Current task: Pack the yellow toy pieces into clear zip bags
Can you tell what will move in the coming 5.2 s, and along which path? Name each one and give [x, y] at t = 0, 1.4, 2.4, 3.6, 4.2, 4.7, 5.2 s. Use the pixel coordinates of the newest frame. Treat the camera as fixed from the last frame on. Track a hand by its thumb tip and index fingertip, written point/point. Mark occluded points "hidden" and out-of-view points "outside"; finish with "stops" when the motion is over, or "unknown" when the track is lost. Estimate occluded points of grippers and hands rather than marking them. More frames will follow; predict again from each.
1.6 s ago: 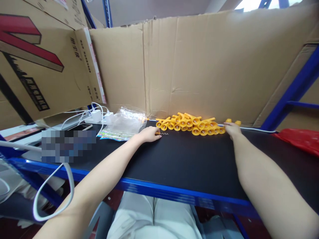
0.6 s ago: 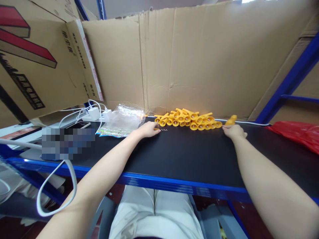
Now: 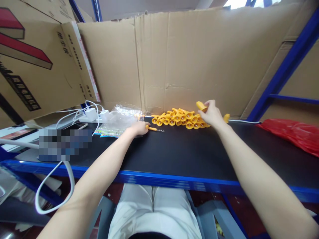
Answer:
yellow plastic corkscrew sleeve: [201, 106] [174, 122] [173, 121] [172, 120] [172, 120] [172, 121] [174, 118]
yellow T-handle with metal spiral: [151, 129] [157, 122] [157, 121] [157, 121] [157, 121] [157, 122] [158, 118]
left hand: [147, 130]/[150, 126] [156, 125]/[158, 121] [158, 125]/[157, 119] [161, 125]/[158, 119] [161, 125]/[158, 120] [159, 125]/[158, 120] [156, 120]/[156, 114]
right hand: [200, 112]/[205, 103] [175, 117]/[171, 118] [176, 117]/[172, 121] [176, 121]/[174, 118] [176, 117]/[174, 123] [175, 121]/[174, 115] [177, 118]/[176, 116]

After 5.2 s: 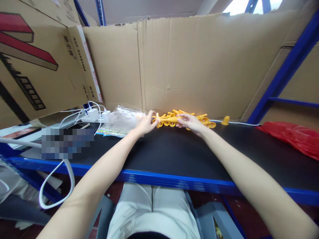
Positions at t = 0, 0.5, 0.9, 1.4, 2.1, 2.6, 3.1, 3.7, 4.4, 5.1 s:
yellow plastic corkscrew sleeve: [174, 119] [179, 115] [184, 110] [199, 106] [196, 116] [198, 116] stops
yellow T-handle with metal spiral: [159, 119] [164, 113] [169, 106] [188, 100] hidden hidden hidden hidden hidden hidden
yellow T-handle with metal spiral: hidden [142, 117] [141, 117] [141, 117] [142, 117] [146, 120] [150, 123] [151, 129] [151, 129] [152, 131]
left hand: [157, 121]/[156, 115] [144, 131]/[145, 128] [141, 130]/[142, 125] [143, 128]/[142, 124] [147, 127]/[145, 127] [153, 130]/[155, 130] [149, 127]/[153, 124] [153, 130]/[151, 128] [154, 131]/[152, 129] [158, 134]/[152, 130]
right hand: [177, 119]/[176, 117] [180, 115]/[182, 112] [185, 110]/[187, 107] [198, 109]/[200, 103] [195, 117]/[194, 111] [197, 114]/[200, 107] [231, 119]/[229, 118] [218, 125]/[220, 124] [218, 127]/[221, 125] [219, 128]/[222, 126]

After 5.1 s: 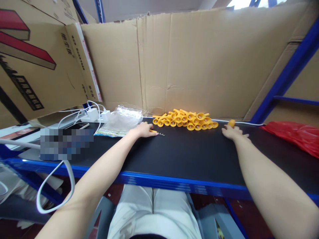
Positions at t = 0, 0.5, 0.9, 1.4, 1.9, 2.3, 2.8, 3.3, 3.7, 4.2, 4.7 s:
yellow plastic corkscrew sleeve: [231, 123] [223, 106] [179, 120] [177, 121] [174, 124] [175, 124] [174, 121] stops
yellow T-handle with metal spiral: [153, 131] [155, 133] [156, 124] [155, 123] [158, 123] stops
left hand: [159, 134]/[153, 130] [159, 134]/[153, 132] [159, 126]/[155, 123] [159, 125]/[155, 123] [161, 126]/[159, 120] [162, 126]/[159, 121] stops
right hand: [221, 128]/[224, 126] [220, 111]/[225, 106] [184, 124]/[182, 116] [181, 126]/[179, 119] [178, 119]/[175, 122] [180, 119]/[178, 123] [178, 123]/[178, 120] [179, 121]/[179, 126] [179, 118]/[178, 130] [177, 124]/[177, 120] [178, 120]/[177, 124]

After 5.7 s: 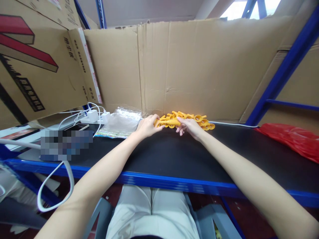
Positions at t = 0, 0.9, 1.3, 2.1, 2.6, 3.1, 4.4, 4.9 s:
yellow plastic corkscrew sleeve: [174, 122] [212, 105] [202, 119] [204, 119] hidden hidden hidden hidden
yellow T-handle with metal spiral: [159, 122] [200, 99] hidden hidden hidden hidden hidden hidden
pile of yellow toy pieces: [184, 120] [184, 120] [184, 120] [184, 120] [183, 121] [188, 122] [196, 123] [196, 123]
left hand: [164, 127]/[159, 120] [164, 136]/[166, 125] [163, 137]/[165, 131] [155, 132]/[152, 127] [156, 130]/[153, 118] [164, 129]/[163, 124] [139, 129]/[133, 123] [141, 129]/[135, 125]
right hand: [178, 118]/[175, 126] [206, 106]/[213, 105] [198, 123]/[202, 114] unknown

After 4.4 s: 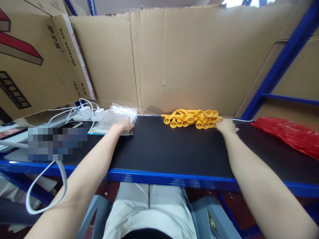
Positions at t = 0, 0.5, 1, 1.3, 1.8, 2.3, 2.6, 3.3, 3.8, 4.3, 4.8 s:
clear zip bag: [115, 119] [114, 120] [115, 120] [114, 120] [121, 114] [142, 124] [144, 124] [141, 124] [140, 124] [139, 124] [144, 126]
yellow T-handled toy corkscrew: [217, 119] [217, 119] [222, 120] [225, 112] [209, 98] [194, 97] [172, 116] [166, 129] [165, 130] [163, 131] [160, 130]
left hand: [135, 126]/[129, 120] [137, 126]/[130, 122] [133, 126]/[137, 121] [132, 125]/[133, 124] [133, 112]/[134, 109] [145, 128]/[147, 130] [145, 131]/[146, 132] [138, 130]/[140, 130] [146, 126]/[148, 125] [153, 128]/[150, 131] [158, 125]/[157, 128]

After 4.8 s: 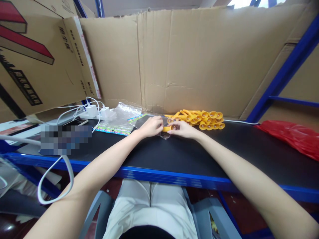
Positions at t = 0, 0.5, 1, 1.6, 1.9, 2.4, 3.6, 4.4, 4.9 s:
clear zip bag: [149, 125] [151, 124] [160, 126] [163, 127] [163, 128] [152, 125] [156, 127] [156, 129] [156, 130]
yellow T-handled toy corkscrew: [164, 129] [160, 128] [159, 124] [156, 126] [155, 128] [144, 127] [147, 129] stops
yellow T-handled toy corkscrew: hidden hidden hidden hidden [186, 113] [186, 113] [181, 111] [170, 122] [163, 128]
left hand: [162, 125]/[161, 127] [135, 120]/[135, 114] [145, 123]/[148, 121] [149, 121]/[152, 118] [150, 123]/[154, 118] [136, 122]/[137, 118] [148, 123]/[146, 119] stops
right hand: [169, 132]/[167, 128] [168, 132]/[167, 129] [170, 130]/[167, 127] [170, 132]/[166, 127] [170, 132]/[166, 127] [186, 113]/[188, 116] [190, 112]/[190, 107] [175, 123]/[178, 119] [167, 131]/[168, 127]

